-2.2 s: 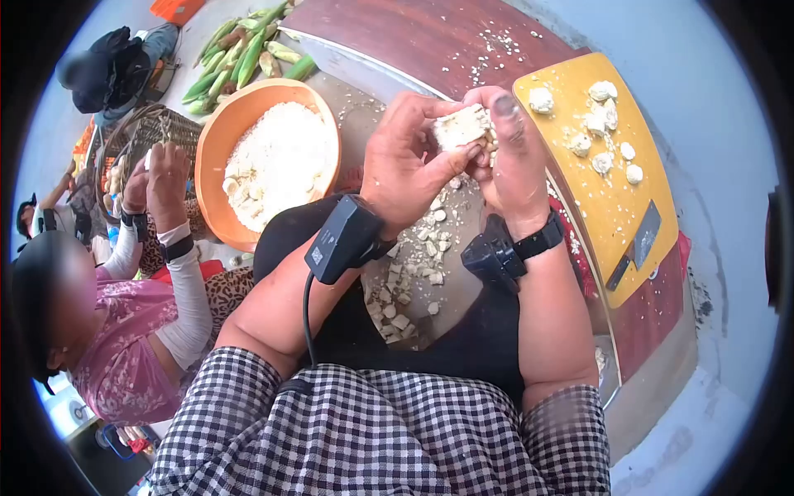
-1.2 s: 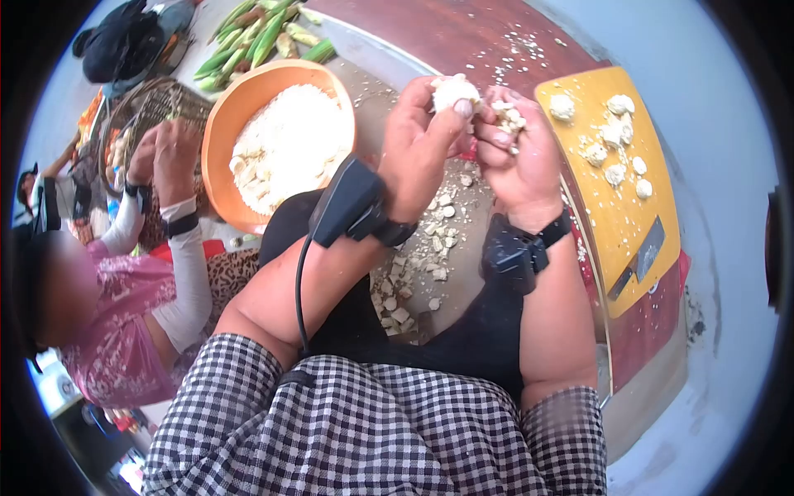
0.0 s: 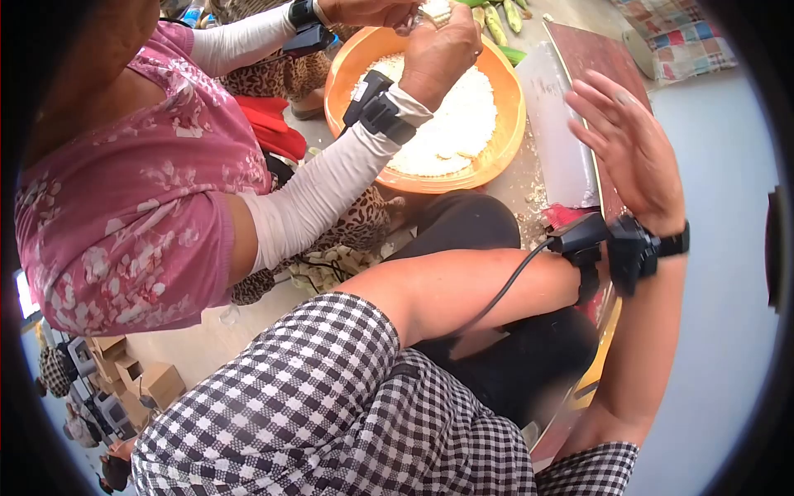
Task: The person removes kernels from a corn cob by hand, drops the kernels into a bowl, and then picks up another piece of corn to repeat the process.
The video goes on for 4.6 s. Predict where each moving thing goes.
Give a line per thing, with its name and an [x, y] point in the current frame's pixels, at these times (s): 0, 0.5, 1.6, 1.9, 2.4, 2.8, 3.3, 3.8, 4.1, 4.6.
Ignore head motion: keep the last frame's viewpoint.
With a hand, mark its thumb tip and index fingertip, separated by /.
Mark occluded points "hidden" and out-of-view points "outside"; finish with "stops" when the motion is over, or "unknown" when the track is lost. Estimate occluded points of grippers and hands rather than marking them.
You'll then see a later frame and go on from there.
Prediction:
small white corn cob piece: hidden [648, 257] [617, 358] [589, 361] [593, 433] [572, 461] hidden hidden hidden hidden
thick white corn cob piece: [654, 272] [654, 272] [654, 272] [654, 272] [654, 272] [654, 272] [654, 272] [654, 272] [657, 269] [655, 338]
left hand: [638, 228]/[635, 248] [650, 246]/[648, 252] [626, 350]/[621, 358] [599, 357]/[596, 353] [593, 436]/[602, 428] [602, 412]/[604, 405] [616, 350]/[624, 339] [628, 326]/[631, 319] [635, 312]/[637, 310] [638, 308]/[634, 307]
right hand: [627, 96]/[592, 78] [662, 335]/[659, 326] [603, 413]/[604, 406] [595, 424]/[595, 419] [594, 454]/[591, 439] [582, 462]/[582, 451] [587, 443]/[585, 436] [673, 298]/[672, 298] [658, 268]/[666, 268] [667, 339]/[663, 330]

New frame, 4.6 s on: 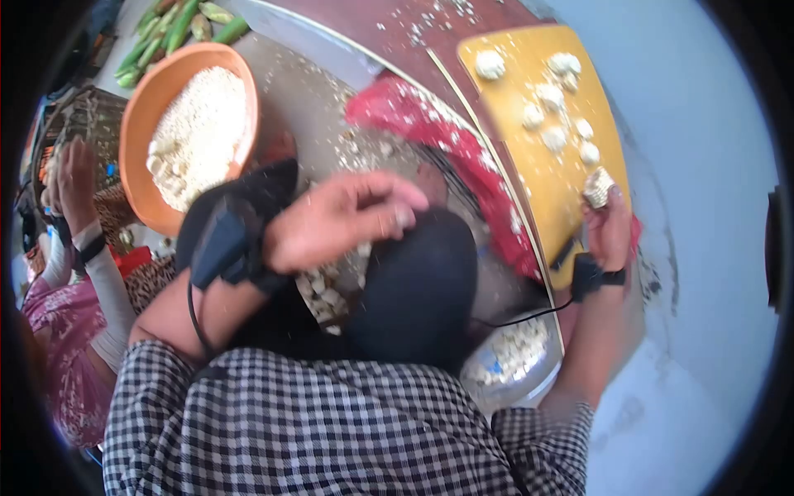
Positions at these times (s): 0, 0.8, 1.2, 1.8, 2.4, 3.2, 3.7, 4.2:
thick white corn cob piece: [598, 188] [328, 303] [312, 255] [258, 213] [270, 279] stops
left hand: [405, 217]/[421, 208] [262, 341]/[312, 315] [277, 303]/[295, 252] [234, 241]/[248, 206] [238, 296]/[267, 285] [256, 305]/[275, 275] [257, 299]/[273, 270] [247, 295]/[267, 279]
right hand: [613, 188]/[600, 176] [327, 324]/[290, 309] [318, 285]/[297, 277] [305, 298]/[281, 291] [295, 305]/[295, 307] [288, 305]/[287, 302] [286, 299]/[285, 295] [286, 299]/[281, 293]

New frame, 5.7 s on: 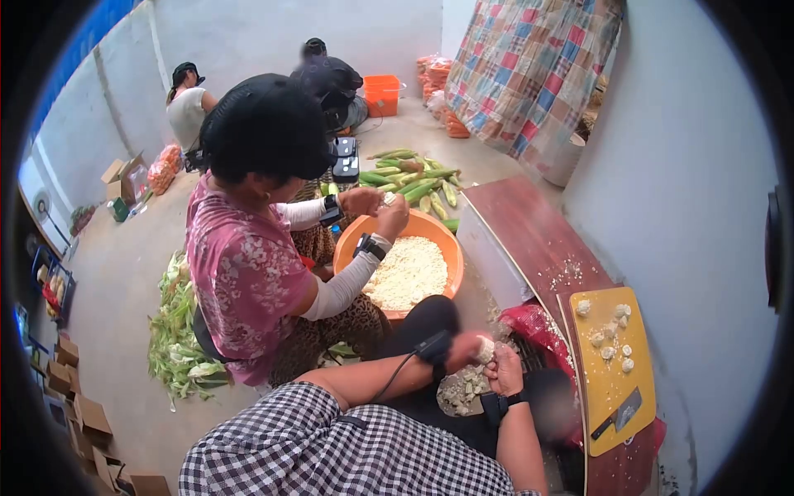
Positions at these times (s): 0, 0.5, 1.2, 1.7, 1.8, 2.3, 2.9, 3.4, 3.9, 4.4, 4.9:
thick white corn cob piece: [483, 350] [473, 355] [467, 343] [469, 350] stops
left hand: [481, 343]/[491, 342] [467, 347]/[477, 341] [463, 331]/[476, 332] [466, 342]/[478, 340] [465, 341]/[478, 340] [462, 333]/[477, 337] [464, 338]/[477, 338] [465, 343]/[477, 341] [463, 347]/[477, 343] [465, 341]/[477, 341] [463, 340]/[476, 341]
right hand: [499, 345]/[496, 349] [484, 351]/[482, 352] [486, 337]/[481, 344] [480, 346]/[479, 351] [480, 346]/[478, 350] [478, 353]/[476, 351] [484, 347]/[478, 349] [477, 352]/[475, 355] stops

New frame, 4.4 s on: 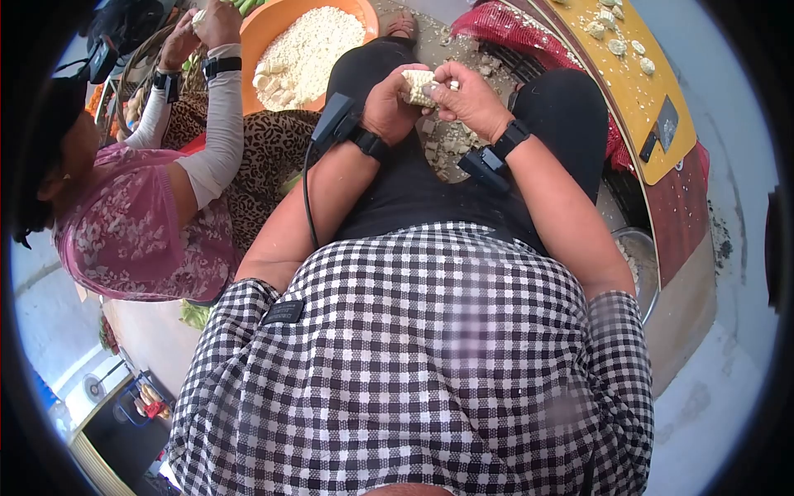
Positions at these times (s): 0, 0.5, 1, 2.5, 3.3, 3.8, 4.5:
right hand: [428, 85]/[432, 85] [432, 86]/[429, 86] [433, 84]/[431, 84] [443, 73]/[434, 81] [440, 79]/[434, 84] [437, 76]/[431, 84] [434, 75]/[431, 86]

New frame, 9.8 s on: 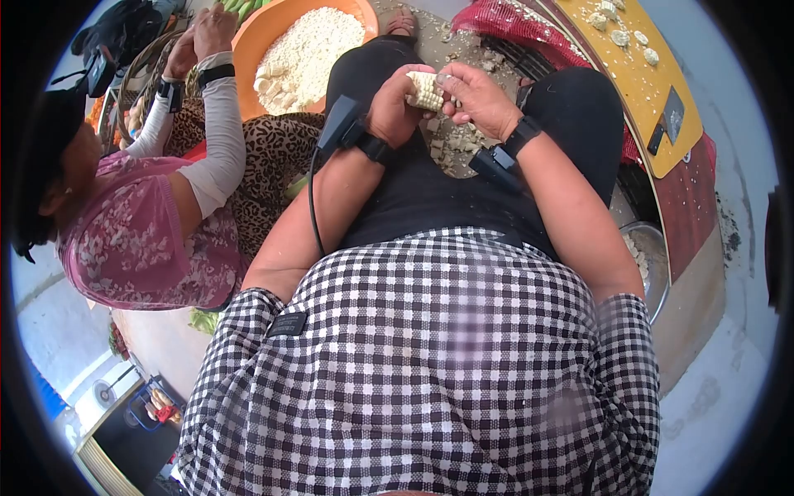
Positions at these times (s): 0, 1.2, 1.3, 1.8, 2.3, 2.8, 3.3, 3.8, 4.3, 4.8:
thick white corn cob piece: [426, 91] [426, 87] [425, 86] [420, 72] [438, 75] [439, 81] [438, 79] [437, 79] stops
left hand: [414, 81]/[433, 71] [414, 76]/[431, 68] [412, 77]/[432, 65] [422, 80]/[414, 56] [437, 88]/[427, 65] [445, 97]/[433, 56] [443, 96]/[436, 61] [442, 94]/[436, 61] [441, 94]/[434, 59] [437, 90]/[429, 55]
right hand: [439, 80]/[434, 84] [433, 84]/[434, 86] [435, 81]/[433, 83] [441, 73]/[440, 84] [459, 61]/[450, 65] [457, 67]/[451, 70] [460, 69]/[451, 70] [456, 68]/[448, 71] [458, 69]/[448, 68] [468, 65]/[458, 66]

